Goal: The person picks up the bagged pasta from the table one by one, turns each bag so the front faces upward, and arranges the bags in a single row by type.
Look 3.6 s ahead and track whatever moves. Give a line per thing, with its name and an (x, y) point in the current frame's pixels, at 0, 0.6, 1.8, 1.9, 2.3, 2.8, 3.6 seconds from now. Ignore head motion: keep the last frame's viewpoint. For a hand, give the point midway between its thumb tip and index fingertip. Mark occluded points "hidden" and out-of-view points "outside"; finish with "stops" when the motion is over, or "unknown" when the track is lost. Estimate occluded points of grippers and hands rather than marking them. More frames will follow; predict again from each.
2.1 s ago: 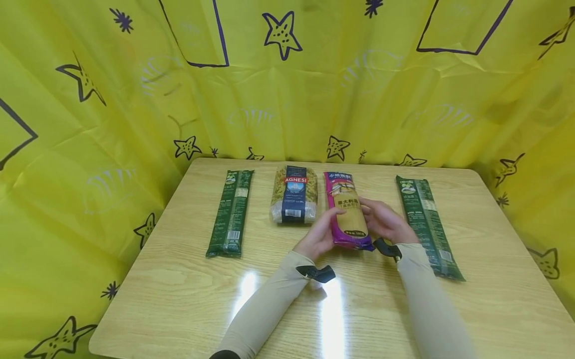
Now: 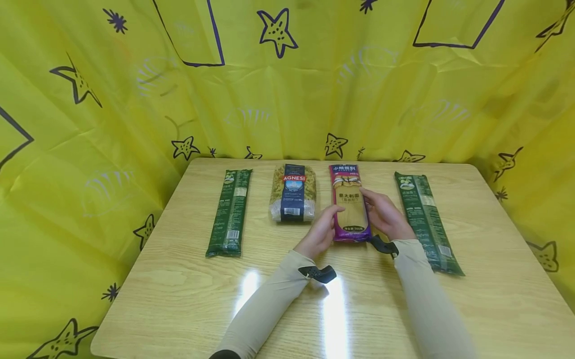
left hand: (351, 207) (350, 206) (356, 198) (363, 199) (385, 205) (407, 226) (424, 238)
right hand: (361, 190) (360, 189) (405, 180) (413, 182) (444, 190) (451, 213) (443, 218)

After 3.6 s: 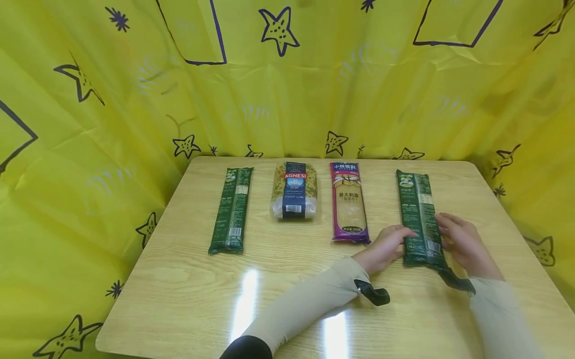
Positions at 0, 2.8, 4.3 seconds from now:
green Olivoila spaghetti bag: (420, 217) (424, 220) (399, 216)
right hand: (443, 214) (435, 213) (411, 213)

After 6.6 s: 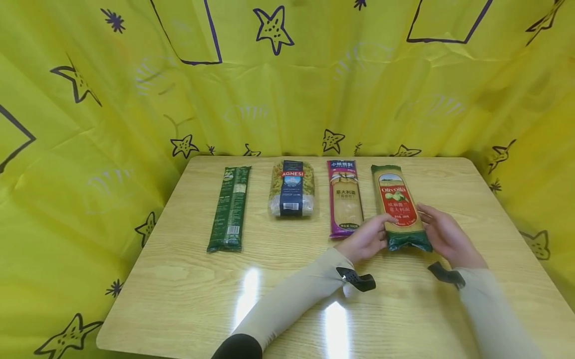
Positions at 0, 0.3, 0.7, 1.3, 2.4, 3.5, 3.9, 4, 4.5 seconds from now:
left hand: (403, 218) (404, 214) (404, 214) (407, 215) (373, 203) (267, 181) (236, 196) (232, 200) (226, 212)
right hand: (421, 205) (420, 201) (418, 201) (418, 201) (412, 179) (312, 184) (273, 207) (267, 210) (256, 215)

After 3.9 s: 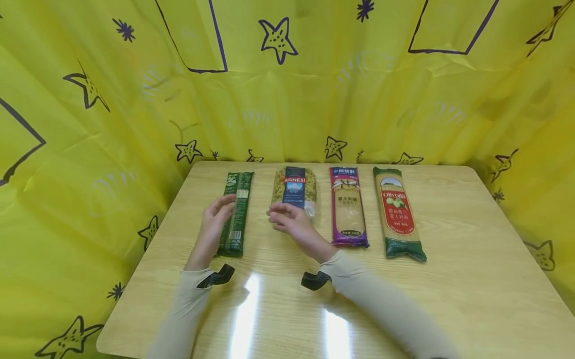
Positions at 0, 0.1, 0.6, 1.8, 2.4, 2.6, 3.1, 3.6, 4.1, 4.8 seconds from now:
left hand: (239, 200) (234, 205) (228, 216) (230, 226) (232, 228) (233, 228) (236, 229) (237, 230) (236, 230) (231, 233)
right hand: (275, 211) (269, 215) (258, 220) (251, 223) (241, 231) (240, 231) (241, 233) (233, 235) (231, 234) (243, 228)

